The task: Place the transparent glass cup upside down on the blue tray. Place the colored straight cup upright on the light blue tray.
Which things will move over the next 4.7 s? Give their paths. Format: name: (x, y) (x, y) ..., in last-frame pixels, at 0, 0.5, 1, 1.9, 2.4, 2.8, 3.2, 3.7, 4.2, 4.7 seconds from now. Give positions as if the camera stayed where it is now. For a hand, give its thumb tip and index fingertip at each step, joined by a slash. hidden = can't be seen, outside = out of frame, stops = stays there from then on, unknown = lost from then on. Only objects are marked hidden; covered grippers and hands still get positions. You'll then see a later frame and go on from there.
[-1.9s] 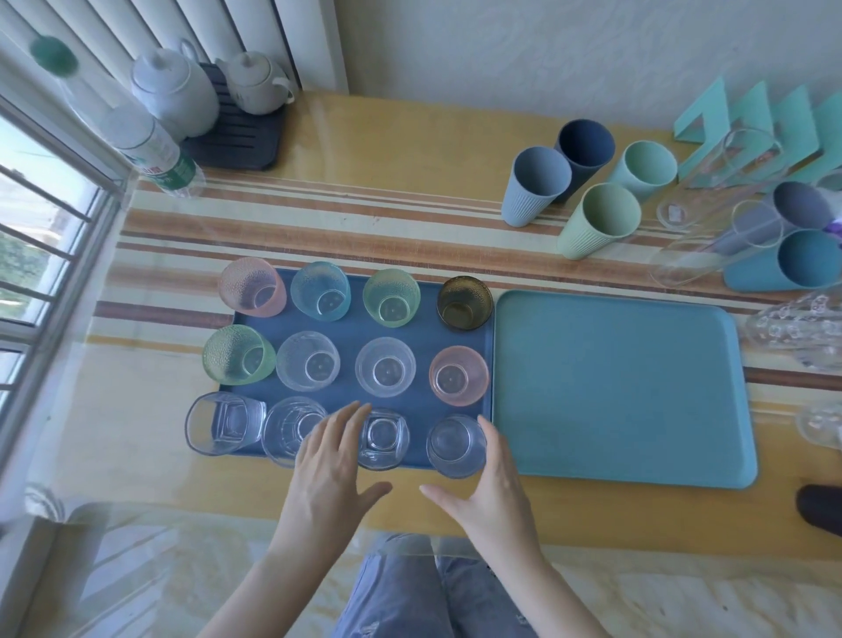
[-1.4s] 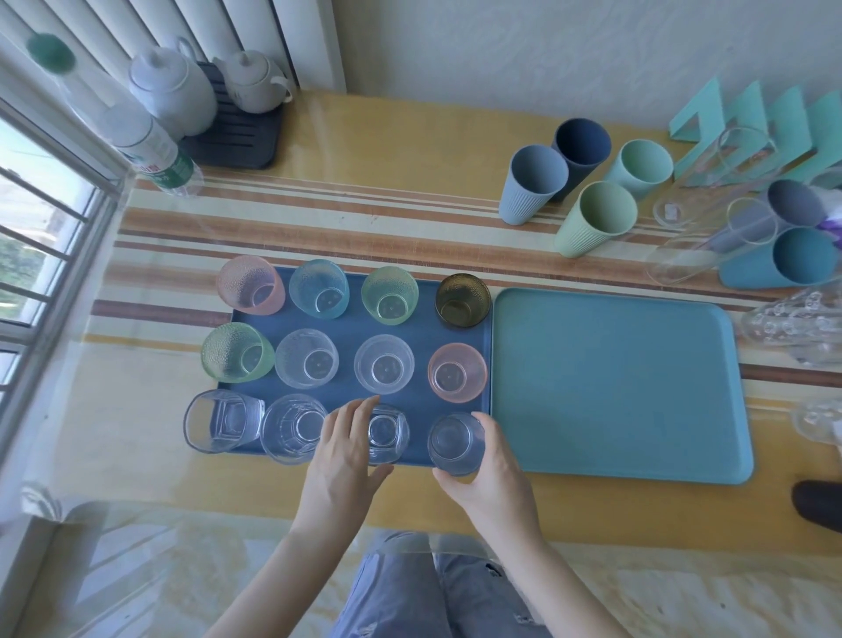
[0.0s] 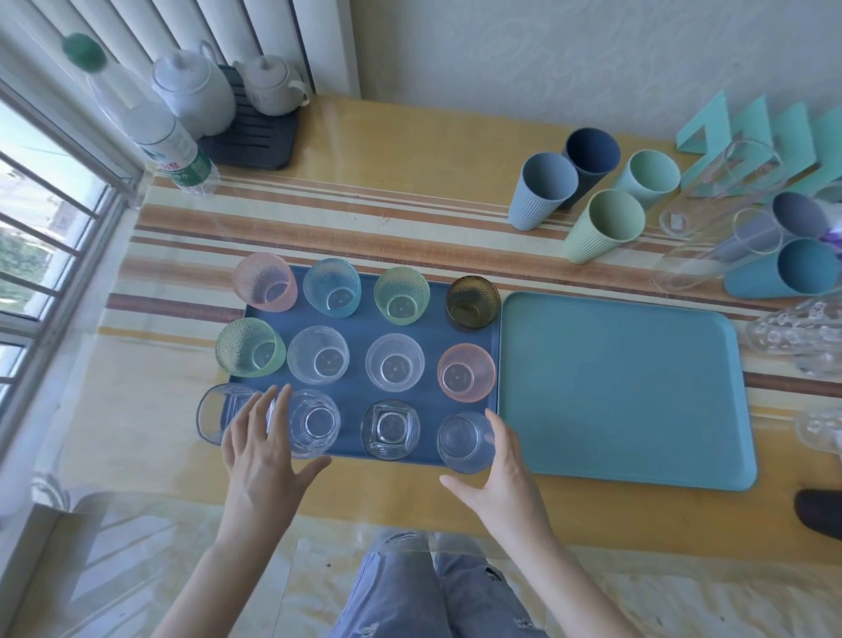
light blue ribbed cup: (542, 191) (542, 191) (542, 191) (550, 188) (570, 285) (562, 307) (561, 303) (561, 303) (580, 297) (580, 297)
pale olive green ribbed cup: (605, 225) (605, 225) (605, 225) (611, 221) (661, 300) (634, 311) stops
left hand: (325, 469)/(288, 394) (333, 462)/(294, 395) (405, 415)/(373, 351) (559, 205)/(538, 147) (573, 316)/(558, 244) (563, 337)/(555, 269) (564, 331)/(550, 264) (561, 334)/(549, 261) (593, 207)/(575, 135) (596, 187)/(579, 122)
right hand: (441, 473)/(485, 407) (445, 466)/(483, 411) (447, 468)/(492, 406) (584, 230)/(637, 204) (626, 326)/(675, 280) (602, 336)/(649, 288) (602, 336)/(648, 288) (599, 341)/(650, 285) (660, 203)/(718, 154) (616, 194)/(681, 156)

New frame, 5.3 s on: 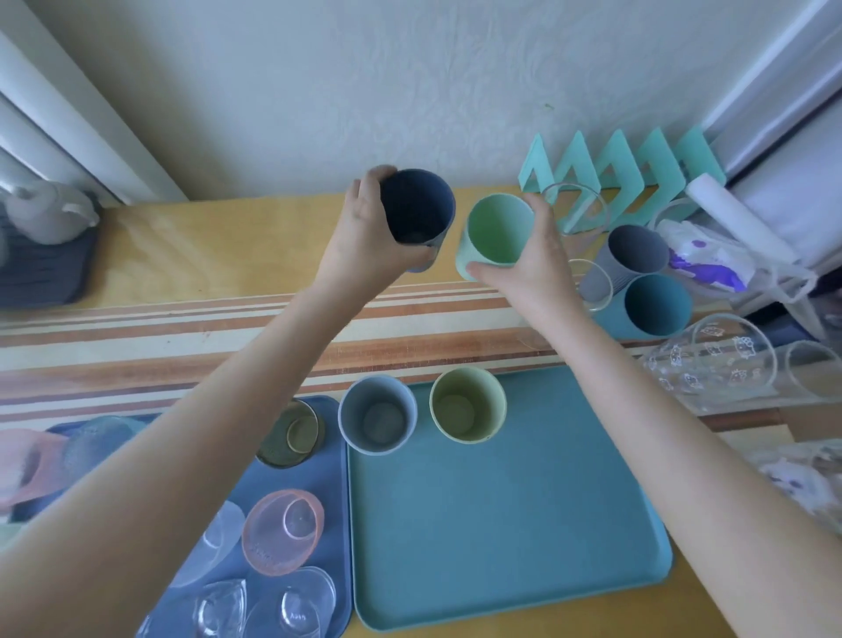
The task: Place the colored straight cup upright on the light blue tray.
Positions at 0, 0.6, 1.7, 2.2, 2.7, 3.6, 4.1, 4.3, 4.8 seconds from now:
navy ribbed cup: (417, 216) (590, 388) (566, 390) (563, 393) (546, 394) (557, 398) stops
mint green ribbed cup: (496, 235) (666, 404) (626, 387) (638, 392) stops
gray-purple tall cup: (629, 259) (629, 259) (629, 259) (629, 259) (629, 259) (638, 259) (648, 247) (717, 181) (446, 525)
teal tall cup: (647, 308) (647, 308) (647, 308) (647, 308) (647, 308) (637, 303) (643, 295) (698, 262) (659, 534)
left hand: (436, 245)/(395, 167) (581, 431)/(576, 326) (562, 421)/(552, 338) (486, 419)/(472, 312) (452, 434)/(435, 344) (622, 256)/(640, 215) (632, 271)/(667, 211) (704, 222)/(743, 132) (460, 597)/(465, 437)
right hand: (471, 262)/(527, 192) (626, 435)/(688, 376) (591, 413)/(653, 357) (582, 447)/(657, 378) (533, 432)/(567, 368) (614, 330)/(676, 272) (633, 315)/(681, 266) (674, 292)/(732, 232) (617, 606)/(684, 460)

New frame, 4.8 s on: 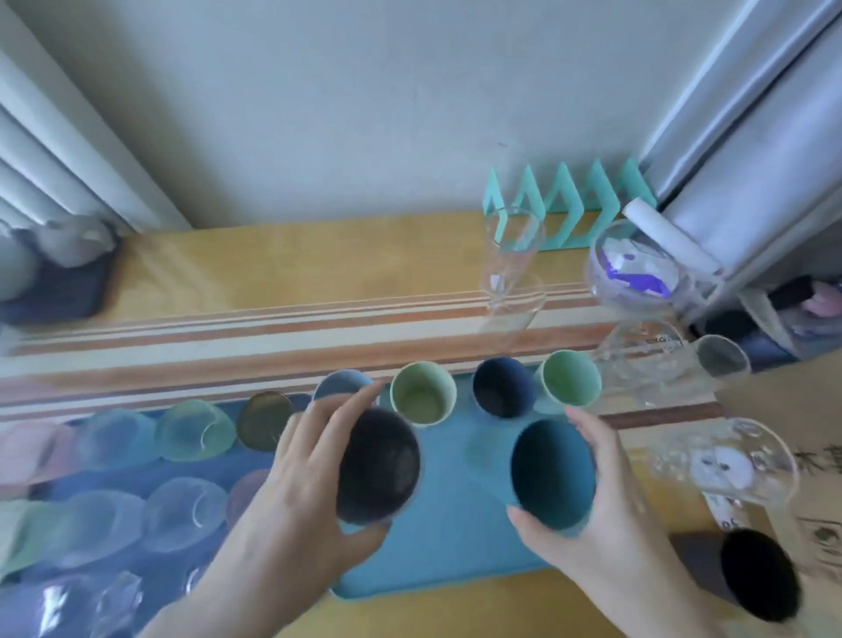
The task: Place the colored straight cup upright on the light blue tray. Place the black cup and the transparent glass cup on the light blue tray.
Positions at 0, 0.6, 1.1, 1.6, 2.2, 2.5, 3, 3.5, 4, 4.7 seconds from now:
gray-purple tall cup: (375, 464) (347, 490) (352, 488) (352, 484) (348, 472) stops
teal tall cup: (542, 471) (427, 480) (419, 479) (421, 476) (428, 474) (431, 473) stops
left hand: (386, 523)/(387, 393) (359, 528)/(335, 456) (368, 523)/(340, 451) (369, 521)/(338, 450) (502, 462)/(488, 372) (585, 415)/(590, 339) (674, 393)/(682, 310) (716, 506)/(792, 413) (727, 507)/(755, 417) (725, 388)/(752, 328)
right hand: (504, 524)/(556, 409) (402, 505)/(447, 433) (392, 510)/(450, 433) (402, 505)/(452, 434) (599, 487)/(652, 443) (613, 485)/(658, 446) (754, 559)/(825, 533) (705, 578)/(792, 554) (704, 572)/(786, 554) (700, 574)/(779, 553)

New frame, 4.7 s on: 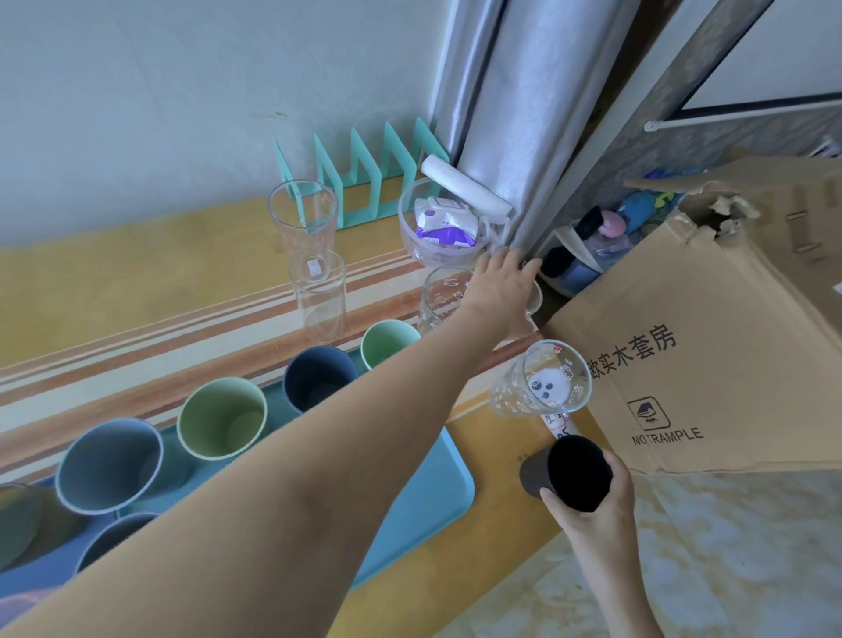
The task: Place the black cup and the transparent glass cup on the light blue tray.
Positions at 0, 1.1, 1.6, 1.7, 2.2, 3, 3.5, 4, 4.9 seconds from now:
teal tall cup: (232, 512) (232, 512) (232, 512) (232, 512) (232, 512) (232, 512) (232, 512) (232, 512) (250, 505)
black tall cup: (570, 472) hidden hidden hidden (318, 498) (318, 498) (346, 465) (360, 450) (365, 446)
clear straight glass with gray rim: (521, 303) hidden hidden hidden hidden (427, 422) (430, 422) stops

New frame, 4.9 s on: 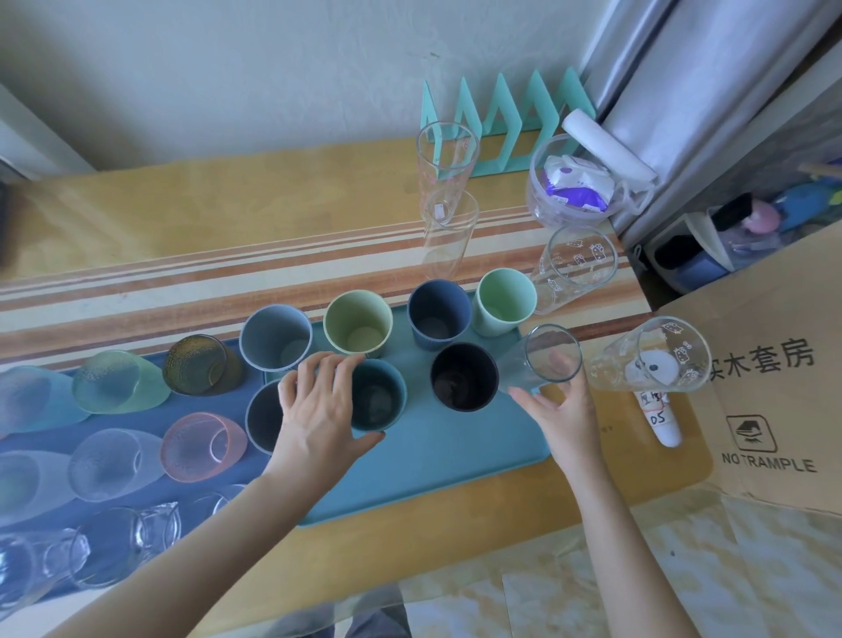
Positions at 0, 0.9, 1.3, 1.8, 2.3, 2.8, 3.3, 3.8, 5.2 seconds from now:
tall clear cup with cartoon print: (446, 168) (446, 168) (446, 168) (446, 168) (447, 163) (446, 144) (324, 5) (362, 479) (491, 444)
clear straight glass with yellowish rim: (449, 233) (449, 233) (449, 233) (449, 233) (443, 230) (448, 235) (499, 258) (584, 458) (559, 426)
left hand: (378, 443)/(354, 365) (392, 449)/(353, 363) (394, 435)/(353, 351) (381, 223)/(374, 171) (454, 182)/(437, 104) (460, 167)/(430, 78) (358, 76)/outside (393, 558)/(347, 386) (507, 481)/(488, 406)
right hand: (510, 388)/(546, 352) (422, 404)/(473, 370) (431, 411)/(467, 377) (499, 297)/(535, 255) (422, 233)/(474, 189) (427, 230)/(462, 199) (473, 296)/(533, 208) (562, 479)/(606, 425) (529, 448)/(572, 397)

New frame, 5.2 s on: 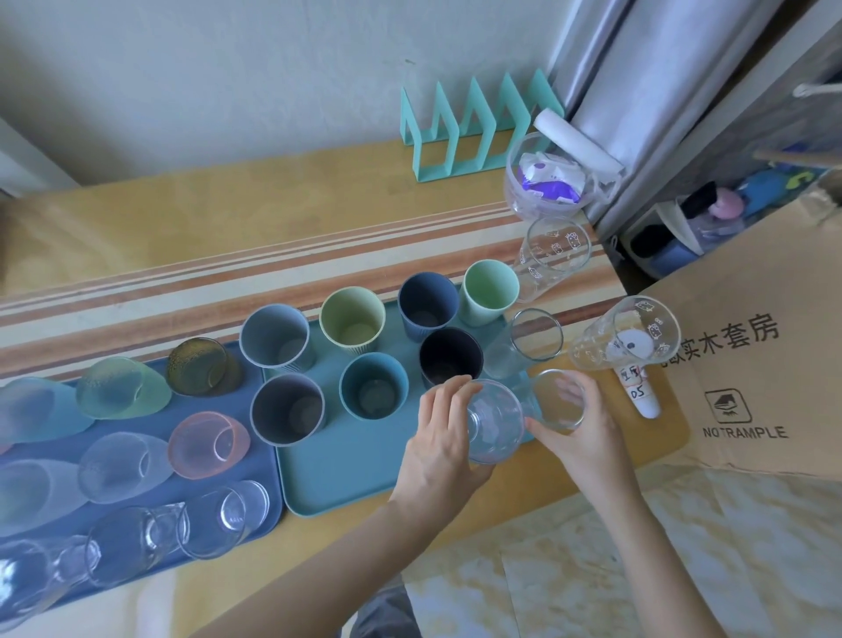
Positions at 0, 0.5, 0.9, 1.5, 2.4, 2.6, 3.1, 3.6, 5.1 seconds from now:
navy ribbed cup: (429, 304) (429, 304) (429, 304) (429, 304) (429, 304) (429, 304) (429, 304) (429, 304) (414, 280)
left hand: (501, 454)/(480, 386) (486, 474)/(460, 379) (459, 463)/(446, 386) (429, 386)/(473, 318) (423, 375)/(473, 337) (428, 379)/(475, 331) (413, 276)/(420, 247) (410, 268)/(404, 271) (548, 280)/(554, 203)
right hand: (520, 424)/(556, 374) (524, 430)/(556, 373) (526, 435)/(556, 372) (444, 459)/(506, 382) (444, 458)/(495, 392) (442, 459)/(496, 398) (439, 378)/(484, 332) (446, 381)/(479, 344) (599, 338)/(665, 304)

